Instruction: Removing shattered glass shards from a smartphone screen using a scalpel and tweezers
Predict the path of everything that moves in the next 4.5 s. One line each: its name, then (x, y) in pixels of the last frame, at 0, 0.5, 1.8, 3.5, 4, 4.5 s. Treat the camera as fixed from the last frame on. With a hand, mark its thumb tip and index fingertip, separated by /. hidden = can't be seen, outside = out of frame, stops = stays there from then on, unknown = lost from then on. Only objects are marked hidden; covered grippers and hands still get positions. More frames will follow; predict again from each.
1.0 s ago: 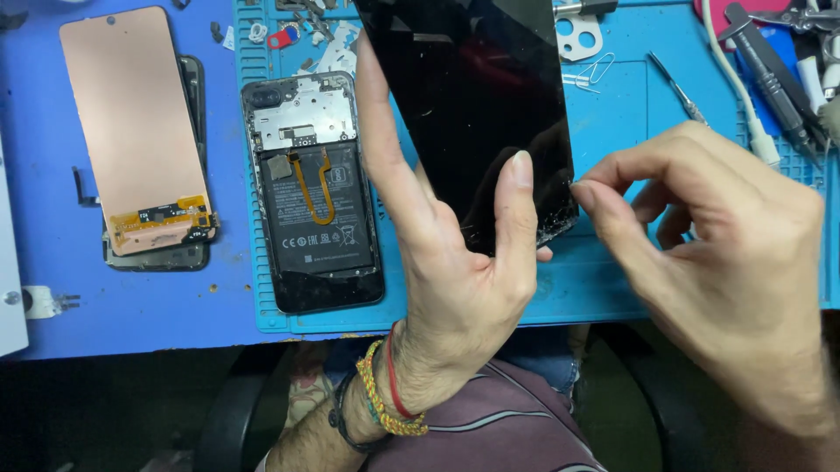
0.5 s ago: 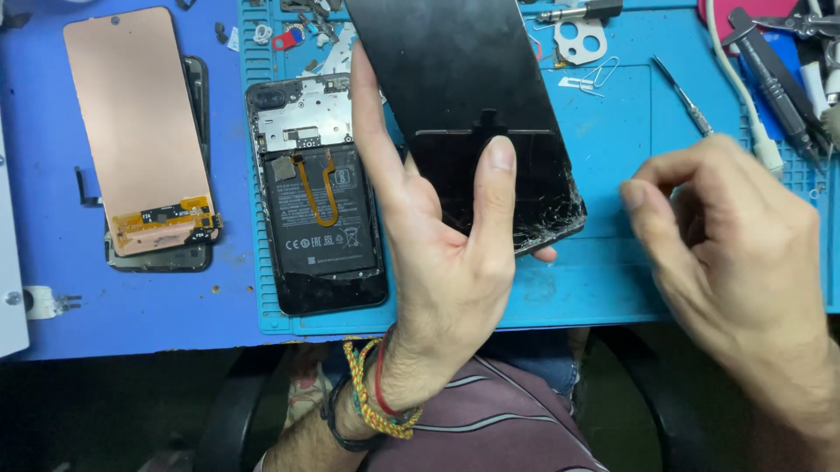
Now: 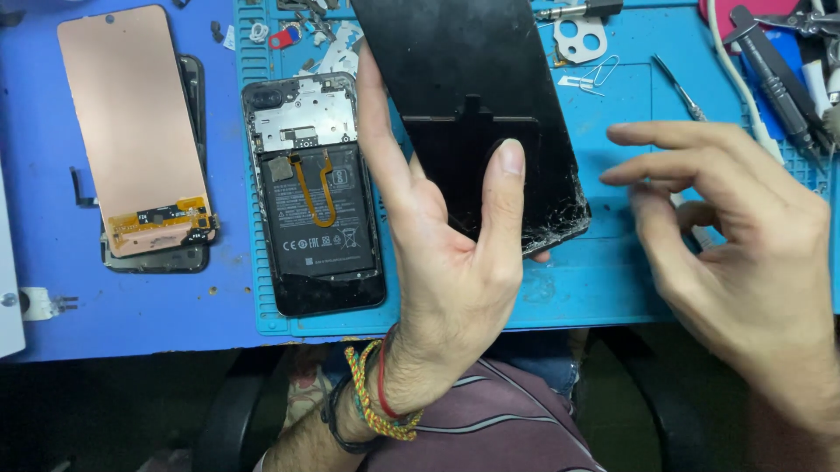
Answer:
cracked black smartphone screen: (470, 94) (468, 89) (465, 244) (448, 353) (446, 354) (464, 352)
metal scalpel: (690, 106) (690, 106) (690, 106) (722, 293) (628, 306) (627, 330)
left hand: (503, 149)/(371, 56) (508, 153)/(364, 58) (480, 279)/(526, 221) (514, 362)/(383, 292) (501, 354)/(430, 332) (531, 367)/(444, 323)
right hand: (632, 183)/(610, 177) (583, 191)/(583, 178) (610, 175)/(595, 182) (742, 290)/(702, 280) (588, 284)/(623, 308) (584, 280)/(571, 302)

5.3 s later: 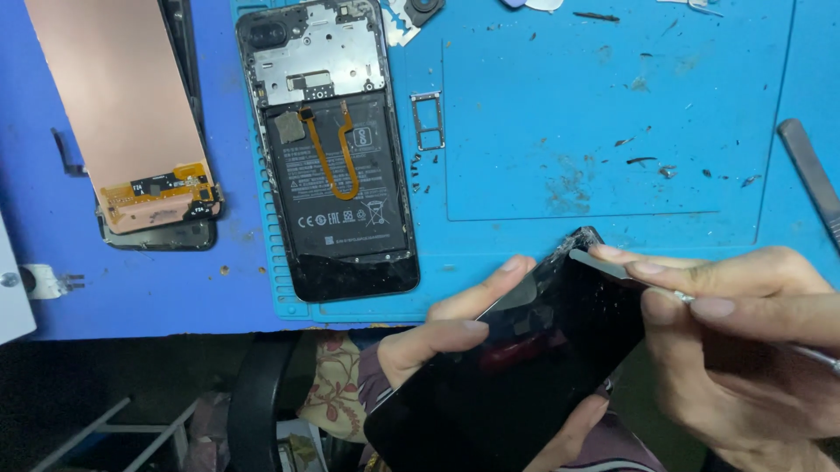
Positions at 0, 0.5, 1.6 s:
left hand: (604, 397)/(499, 314) (602, 390)/(500, 307) (602, 379)/(494, 314)
right hand: (649, 271)/(641, 257) (657, 259)/(654, 287) (700, 348)/(672, 283)

